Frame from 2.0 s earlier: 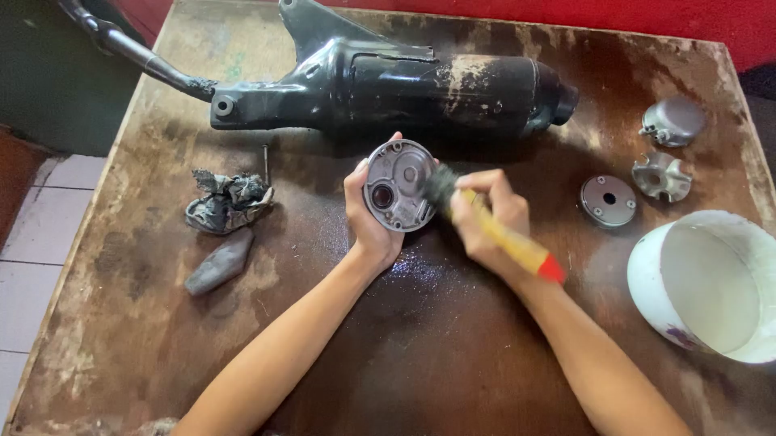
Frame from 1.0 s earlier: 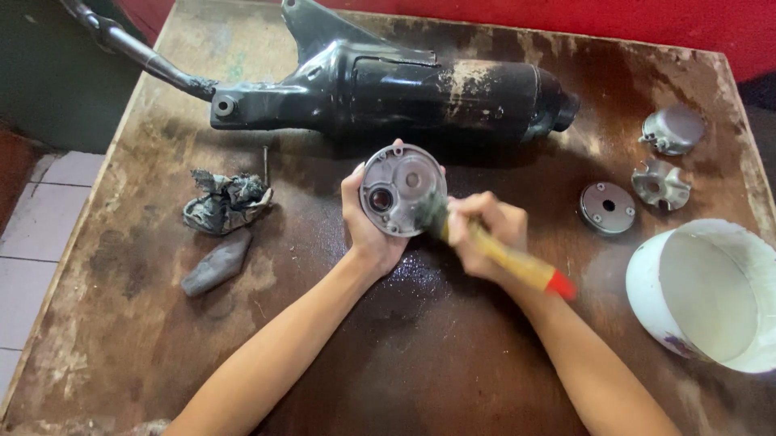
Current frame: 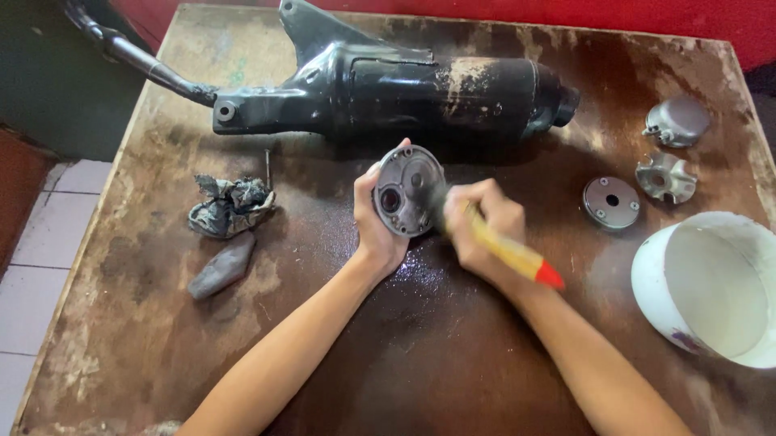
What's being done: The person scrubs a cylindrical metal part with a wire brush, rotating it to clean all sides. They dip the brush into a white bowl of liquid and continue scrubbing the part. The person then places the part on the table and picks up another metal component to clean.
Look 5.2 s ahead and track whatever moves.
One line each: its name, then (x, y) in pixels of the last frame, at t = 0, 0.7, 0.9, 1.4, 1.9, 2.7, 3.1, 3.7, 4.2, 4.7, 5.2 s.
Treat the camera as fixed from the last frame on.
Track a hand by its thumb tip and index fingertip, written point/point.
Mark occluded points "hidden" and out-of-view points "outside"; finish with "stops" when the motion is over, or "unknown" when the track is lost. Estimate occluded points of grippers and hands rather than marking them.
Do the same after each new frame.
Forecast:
round gray metal gear cover: (409, 190) (422, 196) (421, 200) (430, 200) (434, 200) (423, 198) (416, 197) (413, 195) (403, 189) (425, 204) (429, 203)
yellow brush with red tip: (492, 240) (489, 241) (479, 252) (488, 242) (501, 221) (519, 211) (504, 248) (507, 236) (484, 261) (494, 260) (483, 256)
left hand: (373, 169)/(406, 142) (388, 168)/(427, 148) (391, 171)/(430, 150) (405, 173)/(438, 147) (412, 173)/(446, 150) (391, 172)/(427, 141) (383, 173)/(417, 142) (375, 176)/(413, 142) (365, 170)/(405, 136) (394, 177)/(434, 151) (402, 177)/(440, 151)
right hand: (452, 204)/(457, 197) (440, 206)/(444, 195) (435, 220)/(445, 200) (448, 203)/(462, 189) (465, 185)/(477, 170) (478, 181)/(478, 179) (457, 215)/(460, 210) (463, 211)/(463, 206) (435, 233)/(436, 224) (445, 226)/(452, 217) (442, 214)/(449, 209)

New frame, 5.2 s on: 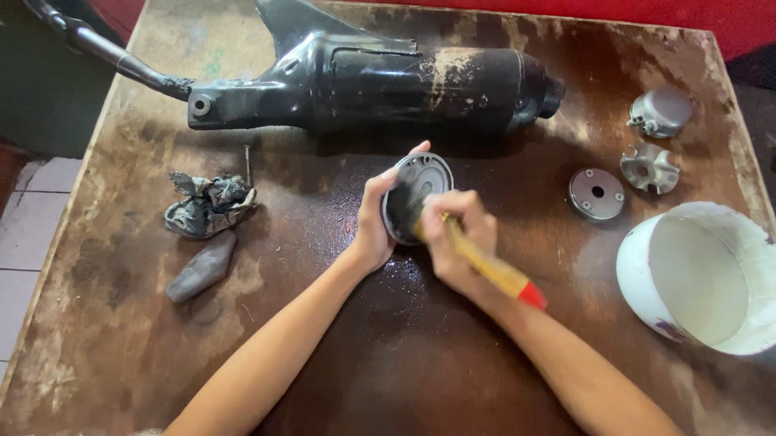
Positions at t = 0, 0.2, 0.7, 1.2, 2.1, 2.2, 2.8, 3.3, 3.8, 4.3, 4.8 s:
round gray metal gear cover: (417, 199) (415, 202) (420, 199) (420, 202) (407, 195) (407, 193) (396, 194) (393, 189) (394, 189) (403, 195) (409, 201)
yellow brush with red tip: (472, 252) (481, 224) (485, 238) (477, 249) (498, 211) (486, 238) (484, 262) (487, 251) (495, 224) (502, 224) (489, 241)
left hand: (389, 173)/(427, 146) (390, 171)/(426, 146) (394, 173)/(428, 145) (392, 176)/(428, 147) (374, 175)/(409, 138) (372, 174)/(405, 138) (354, 173)/(398, 138) (348, 169)/(389, 136) (353, 169)/(394, 133) (365, 173)/(409, 140) (372, 176)/(417, 148)
right hand: (429, 211)/(437, 205) (452, 187)/(456, 181) (441, 202)/(448, 194) (432, 217)/(440, 207) (461, 176)/(464, 170) (444, 200)/(451, 194) (436, 230)/(440, 224) (445, 207)/(450, 203) (456, 190)/(457, 186) (461, 190)/(461, 187) (440, 208)/(443, 202)

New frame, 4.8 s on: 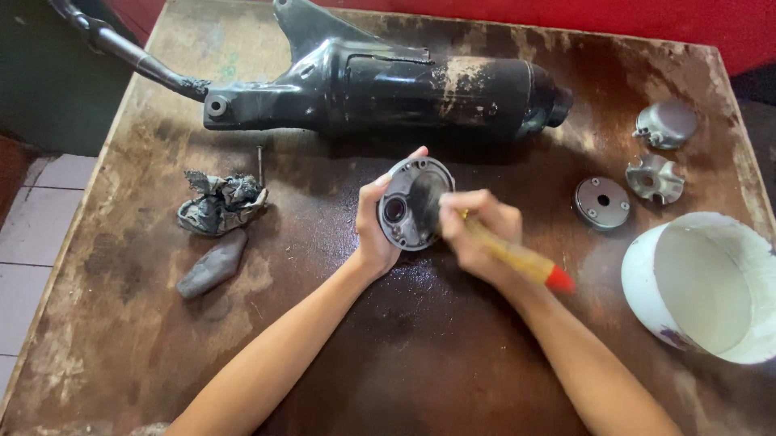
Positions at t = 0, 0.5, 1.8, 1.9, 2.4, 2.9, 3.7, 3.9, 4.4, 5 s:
yellow brush with red tip: (493, 243) (483, 255) (489, 227) (477, 254) (491, 234) (490, 236) (489, 247) (477, 261) (489, 251) (465, 263)
left hand: (379, 178)/(424, 152) (391, 177)/(433, 155) (402, 173)/(440, 152) (401, 174)/(438, 151) (401, 173)/(440, 149) (399, 177)/(437, 152) (390, 172)/(427, 145) (387, 171)/(424, 145) (382, 170)/(418, 141) (395, 174)/(430, 151)
right hand: (445, 210)/(449, 205) (435, 223)/(446, 210) (452, 188)/(466, 174) (430, 224)/(442, 207) (456, 190)/(470, 179) (441, 203)/(451, 194) (448, 201)/(455, 195) (436, 219)/(445, 208) (445, 210)/(456, 201) (415, 232)/(426, 219)

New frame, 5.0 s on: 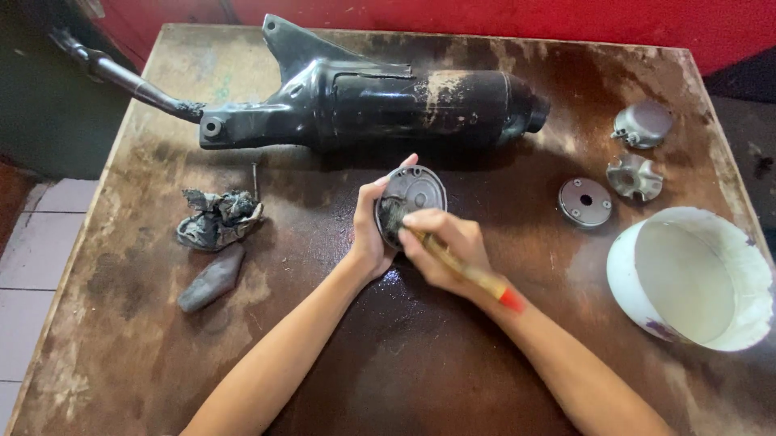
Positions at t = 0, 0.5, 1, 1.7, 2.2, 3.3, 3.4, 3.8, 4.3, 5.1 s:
round gray metal gear cover: (411, 207) (411, 201) (413, 204) (416, 202) (414, 200) (400, 191) (399, 199) (396, 193) (390, 192) (390, 192)
yellow brush with red tip: (452, 262) (454, 251) (474, 223) (452, 262) (465, 240) (475, 238) (485, 237) (484, 240) (489, 226) (481, 232)
left hand: (382, 180)/(416, 156) (381, 175)/(412, 148) (387, 175)/(419, 152) (387, 176)/(418, 152) (384, 176)/(415, 147) (366, 180)/(393, 138) (364, 183)/(395, 144) (366, 180)/(387, 140) (358, 181)/(377, 140) (360, 184)/(378, 139)
right hand: (403, 234)/(412, 221) (407, 222)/(419, 206) (435, 186)/(447, 173) (406, 235)/(417, 214) (419, 209)/(431, 197) (433, 202)/(442, 194) (437, 206)/(446, 196) (442, 196)/(453, 192) (449, 187)/(455, 182) (441, 193)/(446, 189)

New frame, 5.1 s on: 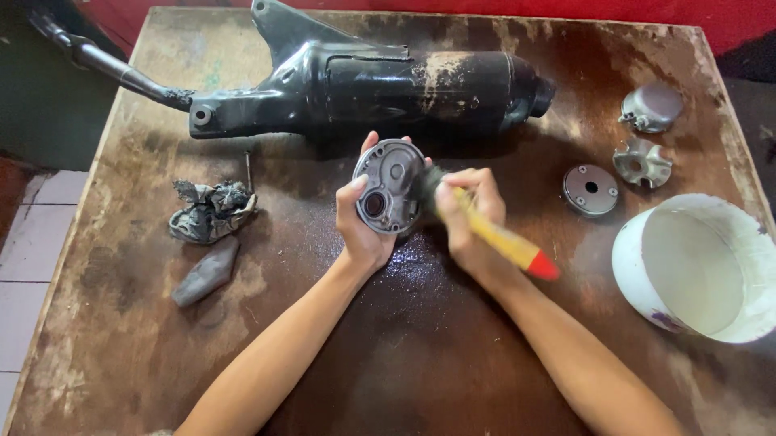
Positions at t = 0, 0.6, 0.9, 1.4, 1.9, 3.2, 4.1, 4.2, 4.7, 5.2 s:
round gray metal gear cover: (390, 187) (390, 185) (393, 190) (398, 191) (409, 197) (422, 209) (402, 196) (403, 198) (397, 193) (392, 188)
yellow brush with red tip: (484, 229) (465, 260) (475, 248) (452, 262) (470, 236) (733, 225) (475, 240) (493, 217) (498, 220) (490, 230)
left hand: (360, 179)/(379, 131) (355, 176)/(373, 128) (361, 179)/(385, 137) (367, 173)/(392, 134) (380, 166)/(403, 140) (400, 180)/(428, 157) (372, 172)/(401, 146) (374, 176)/(403, 147) (364, 175)/(391, 140) (359, 175)/(382, 138)
right hand: (444, 189)/(448, 184) (418, 231)/(422, 217) (425, 215)/(433, 203) (405, 233)/(411, 220) (427, 198)/(437, 185) (679, 230)/(674, 228) (432, 202)/(438, 192) (440, 192)/(445, 183) (449, 193)/(452, 186) (436, 208)/(439, 202)

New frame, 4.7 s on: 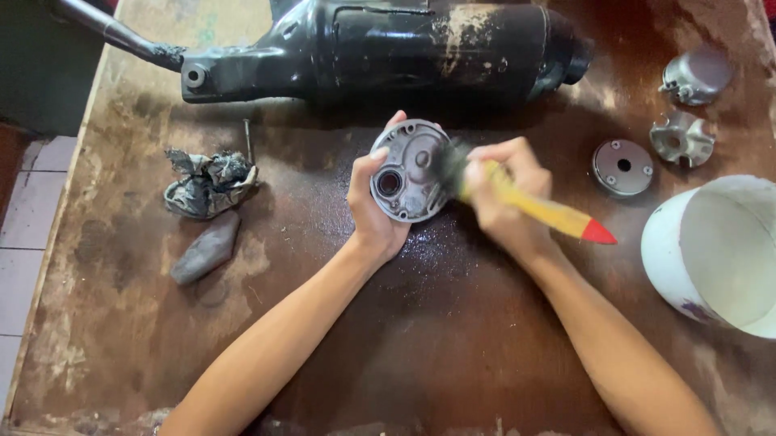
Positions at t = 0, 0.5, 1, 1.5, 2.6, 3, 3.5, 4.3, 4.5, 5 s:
round gray metal gear cover: (411, 171) (406, 166) (408, 169) (413, 170) (423, 177) (424, 182) (414, 176) (399, 167) stops
yellow brush with red tip: (523, 202) (514, 213) (510, 218) (498, 220) (495, 212) (486, 228) (489, 248) (488, 236) (488, 241) (496, 226)
left hand: (377, 151)/(404, 112) (371, 152)/(395, 110) (375, 155)/(401, 113) (381, 153)/(406, 113) (393, 147)/(420, 113) (390, 147)/(426, 124) (380, 152)/(405, 120) (364, 153)/(379, 114) stops
right hand: (469, 172)/(473, 164) (455, 188)/(458, 182) (454, 192)/(454, 185) (439, 187)/(439, 175) (441, 179)/(446, 167) (434, 188)/(438, 171) (442, 200)/(445, 192) (450, 185)/(452, 178) (445, 190)/(448, 182) (452, 185)/(454, 177)

